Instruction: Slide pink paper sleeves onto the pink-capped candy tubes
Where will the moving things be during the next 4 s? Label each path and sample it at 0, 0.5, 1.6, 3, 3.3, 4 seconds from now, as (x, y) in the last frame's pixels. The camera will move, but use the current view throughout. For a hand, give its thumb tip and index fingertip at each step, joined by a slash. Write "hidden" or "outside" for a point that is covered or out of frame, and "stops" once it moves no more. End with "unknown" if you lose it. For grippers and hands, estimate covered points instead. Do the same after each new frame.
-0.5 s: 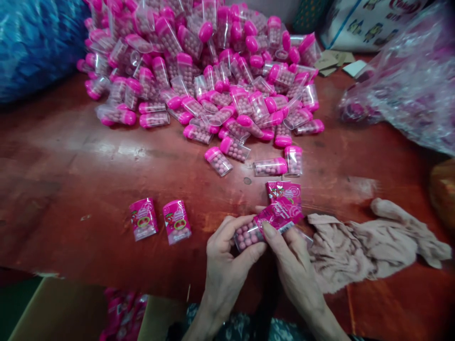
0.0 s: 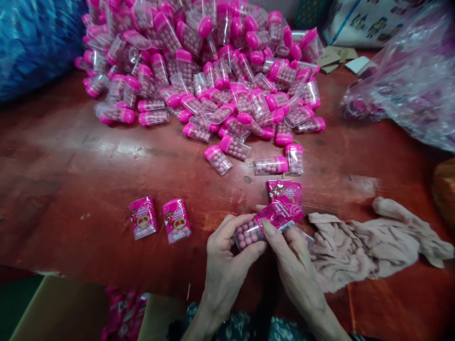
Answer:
right hand: (267, 226)/(261, 217) (267, 226)/(262, 210) (266, 231)/(263, 213) (267, 225)/(265, 206) (268, 225)/(265, 206) (268, 224)/(261, 209)

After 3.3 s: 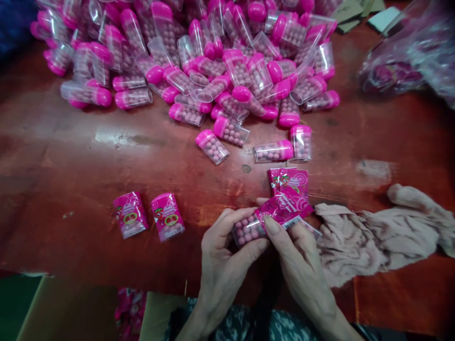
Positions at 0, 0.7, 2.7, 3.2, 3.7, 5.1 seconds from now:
pink-capped candy tube: (250, 228) (251, 226) hidden hidden (279, 220) (278, 244)
pink printed sleeve: (283, 209) (282, 207) hidden hidden (254, 188) (273, 205)

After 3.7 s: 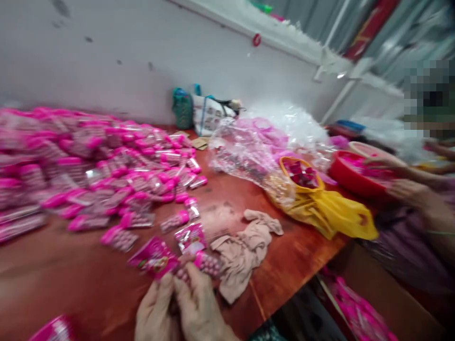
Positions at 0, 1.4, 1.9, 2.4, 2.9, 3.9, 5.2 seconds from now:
pink-capped candy tube: (179, 272) (169, 287) (170, 283) (165, 284) (166, 282) (152, 294) (148, 294)
pink printed sleeve: (154, 258) (162, 261) (170, 258) (170, 253) (170, 251) (136, 273) (135, 286)
left hand: (169, 283)/(172, 271) (163, 281)/(174, 276) (174, 282)/(184, 281) (169, 286)/(174, 294) (163, 279)/(170, 286) (137, 284)/(148, 281) (150, 287)/(169, 277)
right hand: (167, 292)/(165, 275) (172, 283)/(161, 283) (168, 271)/(170, 284) (170, 268)/(170, 288) (165, 279)/(161, 282) (147, 310)/(147, 324) (149, 309)/(142, 322)

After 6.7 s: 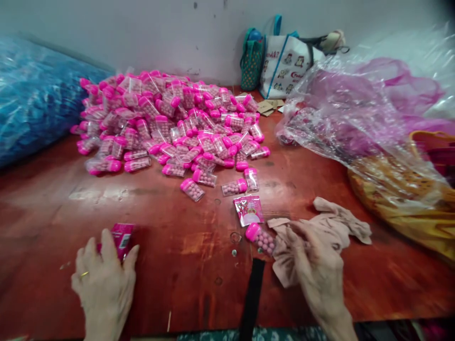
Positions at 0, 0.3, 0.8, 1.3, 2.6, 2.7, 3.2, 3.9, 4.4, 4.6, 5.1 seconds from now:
pink-capped candy tube: (120, 243) (141, 238) stops
pink printed sleeve: (121, 240) (141, 236) stops
pink printed sleeve: (249, 210) (249, 210) (249, 210) (252, 207) (244, 203) (247, 200) (244, 211) (228, 201) (231, 194) (232, 187) (219, 183)
left hand: (138, 244)/(108, 228) (234, 258)/(231, 237) (292, 256)/(290, 262) (249, 212)/(241, 204) (239, 216)/(240, 205) (238, 213)/(238, 204) (245, 211)/(243, 217) (231, 200)/(227, 197) (229, 190)/(226, 191) (236, 190)/(232, 185) (215, 178)/(212, 175)
right hand: (290, 237)/(288, 227) (296, 268)/(289, 240) (303, 250)/(296, 251) (270, 238)/(266, 237) (261, 207)/(252, 204) (261, 206)/(254, 204) (243, 223)/(245, 226) (238, 211)/(233, 215) (241, 199)/(237, 216) (243, 200)/(235, 209) (259, 245)/(260, 234)

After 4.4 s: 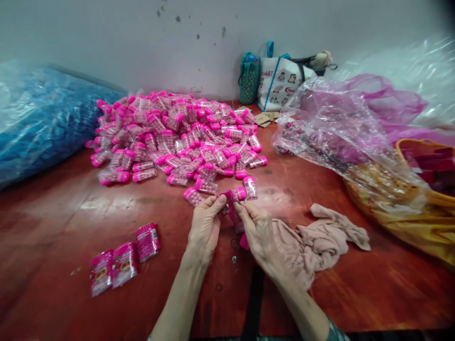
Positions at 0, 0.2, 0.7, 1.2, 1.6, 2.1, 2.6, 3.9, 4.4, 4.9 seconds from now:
pink printed sleeve: (230, 201) (231, 194) (221, 191) (224, 191) (236, 201) (235, 198) (237, 201) (236, 202) (222, 202) (217, 199)
left hand: (228, 197)/(226, 198) (235, 197)/(232, 192) (216, 186)/(213, 184) (218, 190)/(216, 187) (238, 199)/(238, 196) (243, 200)/(233, 192) (241, 201)/(233, 200) (244, 206)/(238, 205) (217, 191)/(215, 192) (210, 188)/(206, 189)
right hand: (240, 205)/(237, 222) (242, 207)/(234, 215) (259, 251)/(260, 240) (256, 241)/(260, 239) (244, 208)/(243, 208) (248, 206)/(248, 223) (249, 209)/(249, 223) (248, 211)/(242, 214) (264, 232)/(262, 238) (275, 287)/(279, 265)

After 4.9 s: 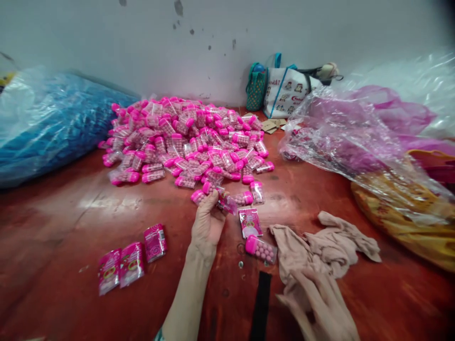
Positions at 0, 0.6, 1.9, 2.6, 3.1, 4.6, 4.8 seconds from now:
pink printed sleeve: (225, 202) (227, 203) (240, 203) (239, 199) (248, 197) (239, 194) (246, 198)
pink-capped candy tube: (261, 249) (261, 249) (264, 224) (265, 223) (267, 225) (276, 235) (276, 236)
left hand: (219, 191)/(215, 191) (221, 192)/(217, 191) (241, 199)/(238, 197) (253, 203)/(260, 197) (257, 205)/(256, 199) (249, 205)/(250, 198) (254, 208)/(258, 204)
right hand: (283, 295)/(287, 272) (301, 298)/(293, 298) (264, 230)/(260, 229) (264, 230)/(262, 224) (265, 231)/(263, 219) (286, 255)/(279, 241) (291, 238)/(293, 229)

